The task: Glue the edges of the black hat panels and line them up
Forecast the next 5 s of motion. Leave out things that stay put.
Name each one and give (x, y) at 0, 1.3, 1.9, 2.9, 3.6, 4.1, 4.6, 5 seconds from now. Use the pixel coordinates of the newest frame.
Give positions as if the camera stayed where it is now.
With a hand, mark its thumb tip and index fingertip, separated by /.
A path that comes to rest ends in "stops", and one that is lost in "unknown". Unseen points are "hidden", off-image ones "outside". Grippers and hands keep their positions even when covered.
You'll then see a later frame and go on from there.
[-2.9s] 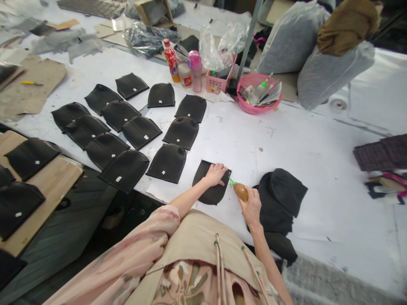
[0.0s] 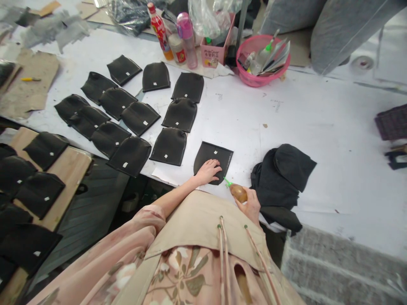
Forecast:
amber glue bottle with green nozzle: (238, 193) (235, 198) (236, 197) (247, 196) (242, 195) stops
left hand: (218, 179)/(221, 171) (218, 176)/(221, 170) (219, 176)/(221, 170) (226, 174)/(225, 164) stops
right hand: (237, 196)/(241, 188) (233, 201)/(238, 193) (233, 201)/(238, 193) (244, 201)/(254, 195) (241, 198)/(247, 191) stops

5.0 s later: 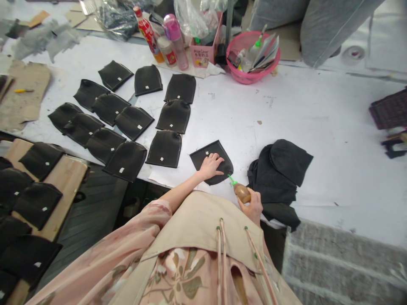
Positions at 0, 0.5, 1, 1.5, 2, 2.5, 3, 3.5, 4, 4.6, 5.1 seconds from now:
amber glue bottle with green nozzle: (242, 192) (238, 194) (238, 195) (234, 197) (230, 197) (227, 197) (227, 198) (230, 197) (250, 197) (239, 196) (240, 194)
left hand: (223, 173)/(223, 161) (223, 172)/(223, 160) (217, 177)/(222, 162) (216, 176)/(221, 162) (214, 179)/(221, 163) (212, 177)/(221, 163) (213, 177)/(220, 163) (213, 177)/(220, 163) (227, 171)/(222, 160) (226, 171)/(222, 161) (223, 175)/(220, 161)
right hand: (239, 197)/(246, 188) (236, 197)/(243, 189) (235, 198)/(242, 190) (231, 200)/(237, 193) (228, 201)/(234, 193) (224, 202)/(230, 193) (224, 203)/(230, 194) (227, 201)/(234, 195) (245, 201)/(256, 197) (235, 198)/(245, 193) (237, 196)/(246, 191)

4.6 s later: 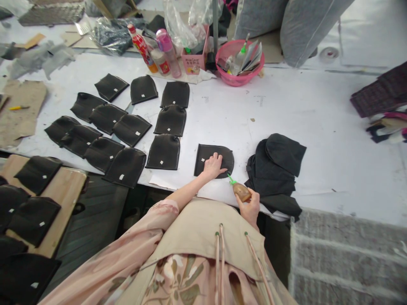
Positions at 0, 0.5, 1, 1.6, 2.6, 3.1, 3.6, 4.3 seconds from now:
amber glue bottle with green nozzle: (241, 191) (241, 189) (241, 188) (242, 189) (238, 191) (233, 192) (226, 193) (214, 193)
left hand: (226, 169)/(220, 160) (223, 173)/(219, 160) (223, 173)/(219, 160) (223, 173)/(219, 160) (223, 172)/(219, 160) (223, 172)/(219, 160) (218, 173)/(218, 159) (218, 173)/(218, 159)
right hand: (237, 194)/(246, 188) (239, 192)/(247, 186) (239, 191)/(246, 184) (240, 192)/(248, 185) (236, 194)/(243, 187) (230, 195)/(236, 187) (224, 196)/(230, 189) (212, 197)/(217, 189)

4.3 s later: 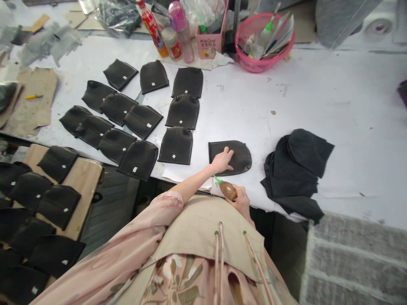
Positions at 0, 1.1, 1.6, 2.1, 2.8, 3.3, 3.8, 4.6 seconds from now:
amber glue bottle with green nozzle: (228, 191) (276, 189) (290, 180) (289, 181) (311, 198) (307, 190) (274, 178) (277, 179)
black hat panel with white sticker: (230, 158) (234, 159) (233, 100) (224, 83) stops
black hat panel with white sticker: (310, 152) (310, 152) (310, 152) (310, 152) (311, 151) (239, 141) (219, 160) (229, 147)
left hand: (232, 170)/(232, 155) (213, 157)/(212, 158) (224, 99)/(218, 101) (216, 100)/(213, 100) (294, 153)/(294, 156) (237, 158)/(238, 162) (229, 183)/(229, 176) (247, 120)/(250, 118)
right hand: (226, 194)/(231, 186) (283, 193)/(272, 185) (291, 184)/(291, 178) (294, 182)/(288, 179) (319, 202)/(306, 193) (316, 195)/(301, 185) (280, 181)/(272, 176) (282, 182)/(273, 176)

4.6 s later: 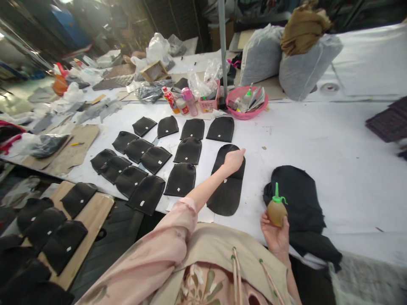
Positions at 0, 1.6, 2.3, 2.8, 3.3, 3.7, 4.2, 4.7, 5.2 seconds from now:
amber glue bottle with green nozzle: (277, 211) (278, 199) (255, 193) (249, 187) (247, 187) (246, 186) (247, 188) (247, 195) (248, 202)
black hat panel with white sticker: (227, 180) (225, 190) (219, 192) stops
left hand: (240, 156)/(243, 154) (234, 176)/(230, 174) (230, 191)/(230, 177) stops
right hand: (282, 215)/(274, 208) (283, 206)/(275, 194) (251, 195)/(261, 191) (245, 189)/(253, 182) (244, 189)/(249, 183) (243, 188)/(248, 182) (244, 190)/(249, 184) (244, 197)/(249, 190) (246, 204)/(250, 197)

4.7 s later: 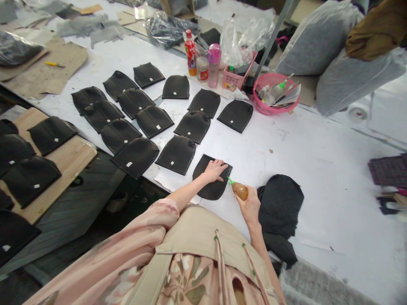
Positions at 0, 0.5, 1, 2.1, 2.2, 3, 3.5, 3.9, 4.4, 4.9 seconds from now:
amber glue bottle with green nozzle: (240, 191) (238, 197) (237, 203) (234, 210) (234, 211) (233, 215) (234, 214) (236, 213) (235, 214) (250, 211)
left hand: (223, 180)/(227, 167) (223, 180)/(227, 167) (222, 180)/(228, 166) (214, 199)/(220, 181) (214, 199)/(220, 181) unknown
right hand: (237, 191)/(243, 187) (236, 199)/(242, 193) (235, 205)/(240, 199) (231, 211)/(238, 205) (231, 212)/(237, 206) (229, 217)/(236, 210) (230, 216)/(236, 210) (233, 216)/(239, 208) (232, 217)/(238, 210) (248, 214)/(255, 211)

